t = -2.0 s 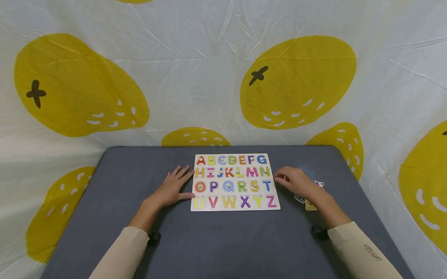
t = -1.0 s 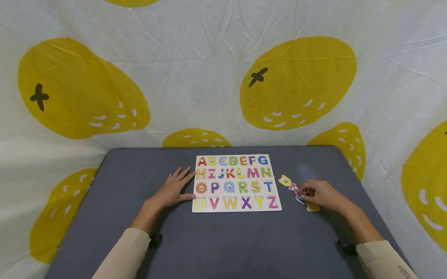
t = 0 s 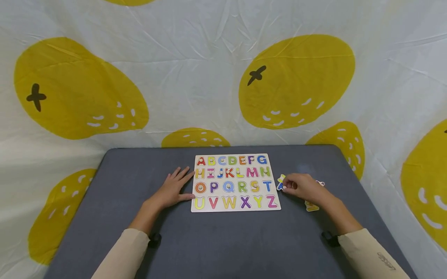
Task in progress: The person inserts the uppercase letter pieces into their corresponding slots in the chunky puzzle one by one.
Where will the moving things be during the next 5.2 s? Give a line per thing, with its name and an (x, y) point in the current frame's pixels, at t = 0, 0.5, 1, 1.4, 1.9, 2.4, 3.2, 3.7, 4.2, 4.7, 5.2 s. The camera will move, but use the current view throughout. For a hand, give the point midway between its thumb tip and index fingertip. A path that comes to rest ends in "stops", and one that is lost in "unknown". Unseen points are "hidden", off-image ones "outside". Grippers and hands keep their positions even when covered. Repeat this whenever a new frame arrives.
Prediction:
blue letter T piece: (281, 186) (268, 184) stops
yellow letter U piece: (282, 178) (282, 178) (282, 178) (282, 178) (282, 178) (283, 181) (265, 181) (230, 194) (205, 202) (198, 203) (198, 202)
right hand: (289, 191) (275, 189) (272, 188) (274, 186) (296, 175) (289, 180) (271, 181) (235, 194) (209, 202) (203, 204) (203, 204)

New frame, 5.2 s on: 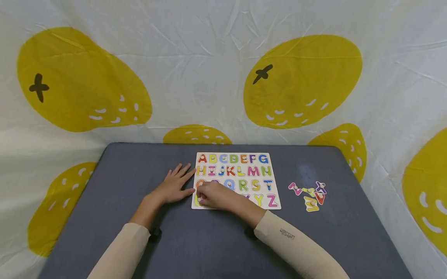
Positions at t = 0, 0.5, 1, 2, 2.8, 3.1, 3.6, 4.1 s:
red letter V piece: (321, 198) (321, 198) (321, 198) (320, 197) (308, 190) (289, 187) (250, 191) (220, 200)
right hand: (203, 201) (225, 197) (262, 189) (324, 197) (313, 192) (295, 188) (254, 191) (224, 200)

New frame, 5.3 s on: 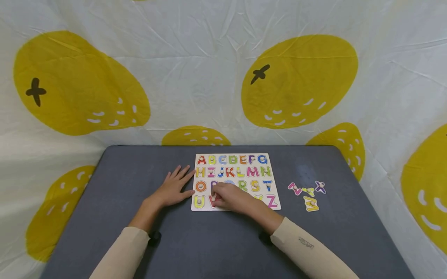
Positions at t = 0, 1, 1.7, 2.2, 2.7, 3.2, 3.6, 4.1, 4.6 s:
yellow letter W piece: (311, 204) (311, 204) (311, 204) (311, 204) (305, 198) (275, 196) (254, 197) (231, 201) (228, 201)
right hand: (218, 201) (278, 185) (312, 198) (316, 206) (310, 201) (281, 195) (260, 198) (238, 203) (233, 204)

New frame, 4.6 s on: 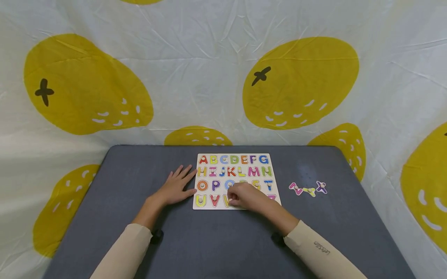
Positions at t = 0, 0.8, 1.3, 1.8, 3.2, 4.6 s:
purple letter X piece: (321, 187) (321, 187) (321, 187) hidden (322, 185) (248, 198)
right hand: (234, 203) (236, 202) (265, 189) (302, 183) (327, 186) (255, 197)

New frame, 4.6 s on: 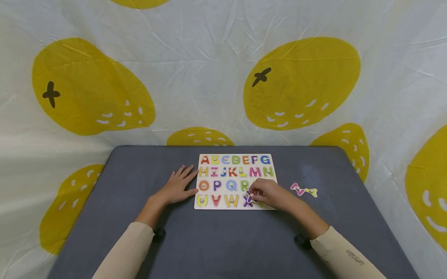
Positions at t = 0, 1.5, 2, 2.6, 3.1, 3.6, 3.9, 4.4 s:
yellow letter Y piece: (312, 191) (312, 191) (312, 191) (309, 190) (305, 189) (285, 191) (273, 195) (262, 200)
right hand: (256, 197) (282, 190) (310, 187) (315, 194) (311, 191) (291, 192) (279, 196) (265, 202)

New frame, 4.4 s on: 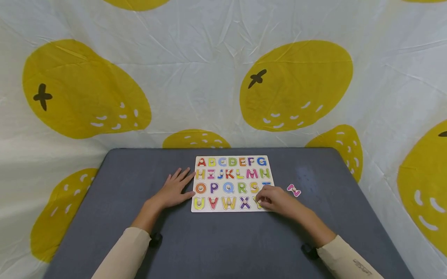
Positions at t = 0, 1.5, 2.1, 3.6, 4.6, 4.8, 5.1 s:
pink letter Z piece: (293, 190) hidden (294, 190) (283, 191) (271, 201) stops
right hand: (262, 203) (292, 188) (302, 189) (288, 194) (274, 204) stops

